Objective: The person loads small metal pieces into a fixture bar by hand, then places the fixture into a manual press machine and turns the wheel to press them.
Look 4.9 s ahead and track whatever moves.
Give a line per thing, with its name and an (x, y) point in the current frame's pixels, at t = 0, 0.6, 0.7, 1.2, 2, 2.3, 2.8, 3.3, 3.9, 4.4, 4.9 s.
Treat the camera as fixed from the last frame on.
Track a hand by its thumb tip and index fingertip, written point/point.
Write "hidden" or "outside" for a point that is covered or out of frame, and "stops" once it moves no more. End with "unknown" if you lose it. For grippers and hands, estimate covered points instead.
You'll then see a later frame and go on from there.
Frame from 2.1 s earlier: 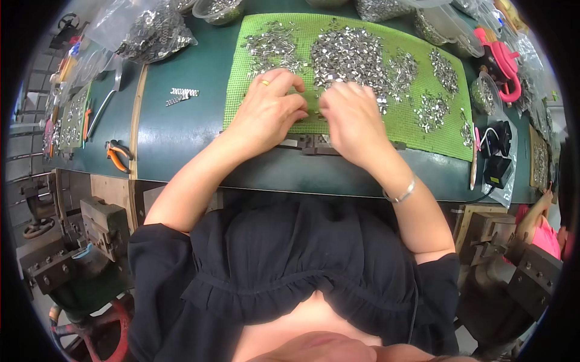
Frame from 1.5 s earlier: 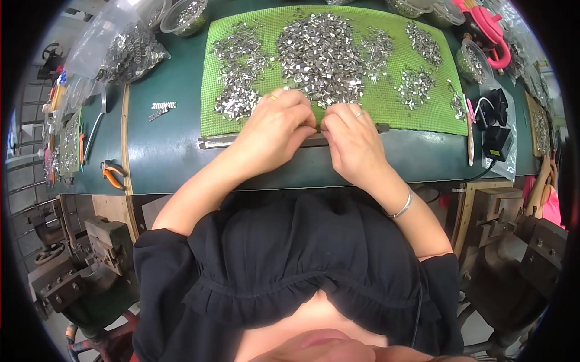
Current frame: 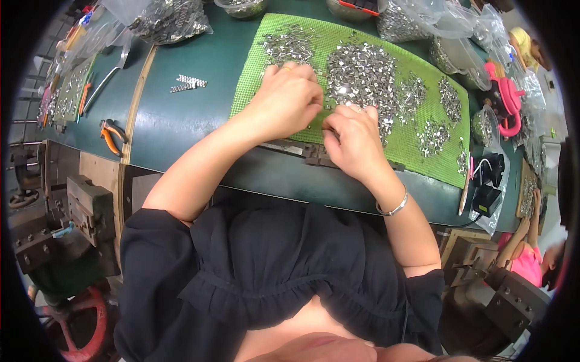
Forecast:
left hand: (313, 105)/(311, 102) (313, 108)/(314, 106) (315, 108)/(314, 106) (313, 105)/(313, 104) (330, 160)/(338, 154) (301, 122)/(309, 107) (294, 100)/(297, 96) (300, 98)/(301, 95) (336, 129)/(338, 125) (341, 162)/(347, 158) (283, 123)/(288, 118)
right hand: (327, 132)/(327, 134) (320, 130)/(322, 131) (325, 132)/(323, 131) (317, 130)/(318, 132) (354, 161)/(355, 156) (353, 159)/(359, 153) (314, 115)/(310, 110) (314, 113)/(316, 115) (370, 126)/(370, 123) (360, 163)/(362, 161) (338, 142)/(341, 134)

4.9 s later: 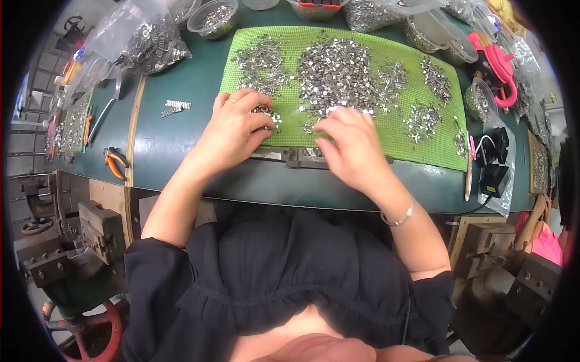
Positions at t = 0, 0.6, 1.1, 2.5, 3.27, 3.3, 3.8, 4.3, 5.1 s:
left hand: (263, 132)/(267, 126) (265, 135)/(271, 130) (282, 129)/(285, 123) (314, 117)/(319, 105) (386, 130)/(387, 128) (380, 132)/(381, 129) (344, 161)/(345, 156) (342, 162)/(341, 154) (391, 140)/(399, 112)
right hand: (320, 142)/(320, 133) (295, 131)/(296, 135) (354, 127)/(352, 124) (347, 159)/(347, 153) (410, 148)/(413, 151) (412, 148)/(414, 150) (363, 161)/(363, 157) (358, 169)/(361, 157) (451, 139)/(455, 126)

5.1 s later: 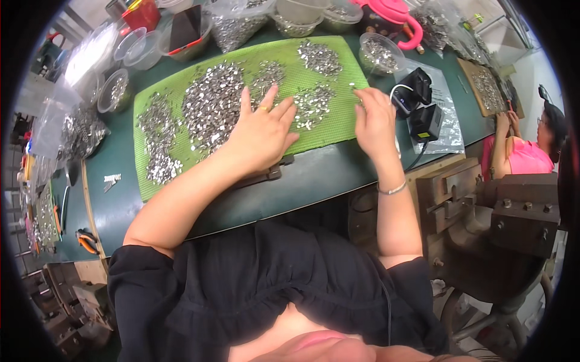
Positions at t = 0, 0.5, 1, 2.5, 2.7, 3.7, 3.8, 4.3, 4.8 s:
dark slotted metal fixture bar: (258, 176) (258, 176) (258, 176) (258, 176) (258, 176) (258, 176) (258, 176) (247, 177) (239, 177)
left hand: (292, 136)/(291, 106) (277, 136)/(279, 130) (283, 102)/(281, 99) (217, 165)/(219, 157) (233, 156)/(232, 150) (242, 169)/(241, 166) (239, 170)/(242, 163) (239, 177)/(241, 166) (234, 184)/(236, 170)
right hand: (357, 106)/(356, 92) (357, 87)/(358, 87) (350, 128)/(346, 128) (278, 163)/(277, 161) (283, 163)/(277, 161) (293, 175)/(278, 161) (283, 171)/(280, 165) (275, 171)/(278, 169) (269, 178)/(274, 172)

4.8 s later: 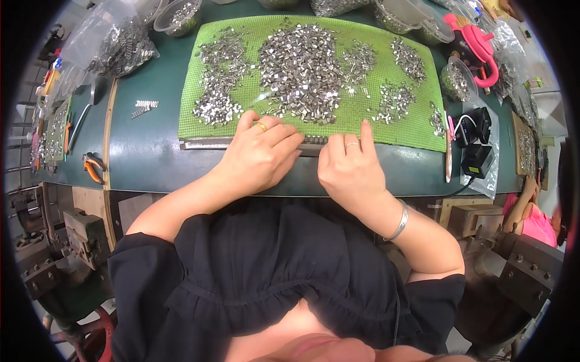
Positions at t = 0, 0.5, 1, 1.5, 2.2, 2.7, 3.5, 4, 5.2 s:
left hand: (292, 151)/(301, 137) (320, 146)/(327, 138) (326, 148)/(328, 145) (333, 142)/(338, 138) (296, 124)/(299, 120) (304, 124)/(302, 119) (296, 143)/(302, 136) (311, 157)/(311, 115) (294, 122)/(292, 122)
right hand: (330, 156)/(336, 152) (340, 173)/(342, 142) (345, 160)/(350, 138) (346, 145)/(348, 138) (347, 149)/(344, 146) (332, 139)/(337, 137) (324, 124)/(326, 127) (327, 119)/(329, 120) (325, 149)/(322, 135)

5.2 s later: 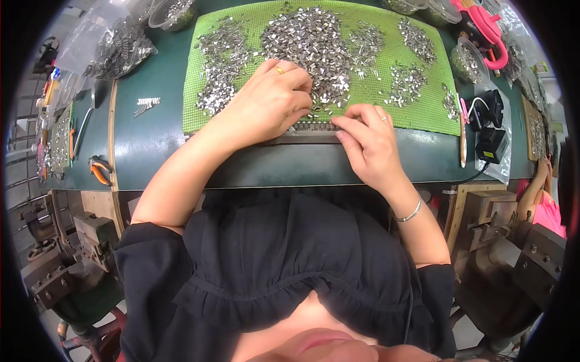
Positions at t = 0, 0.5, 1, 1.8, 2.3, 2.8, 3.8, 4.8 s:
left hand: (302, 110)/(300, 109) (306, 130)/(315, 108) (302, 118)/(312, 115) (299, 127)/(299, 123) (306, 131)/(306, 125) (304, 139)/(307, 125) (298, 112)/(305, 108) (310, 120)/(316, 111)
right hand: (337, 136)/(333, 122) (330, 128)/(333, 123) (332, 120)/(332, 117) (326, 124)/(331, 122) (328, 124)/(329, 123) (333, 135)/(324, 120) (353, 107)/(355, 109) (337, 129)/(340, 124)

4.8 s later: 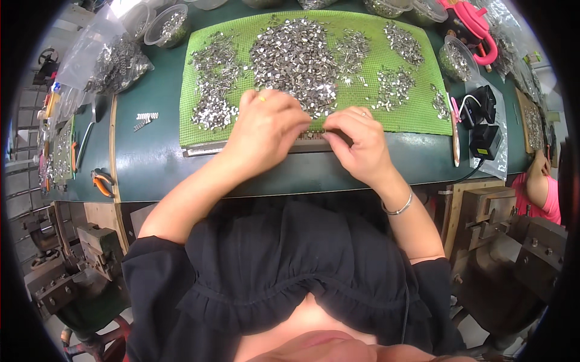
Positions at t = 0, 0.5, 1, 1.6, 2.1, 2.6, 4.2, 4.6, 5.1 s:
metal cover bar with silver strip: (207, 149) (207, 149) (207, 149) (207, 149) (207, 149) (207, 149) (317, 159) (328, 156) (328, 156)
left hand: (300, 129)/(305, 121) (298, 118)/(298, 112) (287, 142)/(293, 122) (310, 140)/(308, 133) (311, 138)/(303, 133) (309, 137)/(304, 132) (311, 159)/(315, 138) (345, 113)/(345, 98) (341, 72)/(340, 71)
right hand: (326, 137)/(328, 132) (335, 118)/(330, 111) (335, 118)/(338, 117) (333, 147)/(330, 134) (334, 113)/(335, 113) (338, 132)/(341, 131) (360, 106)/(362, 96) (359, 79)/(360, 80) (383, 109)/(386, 110)

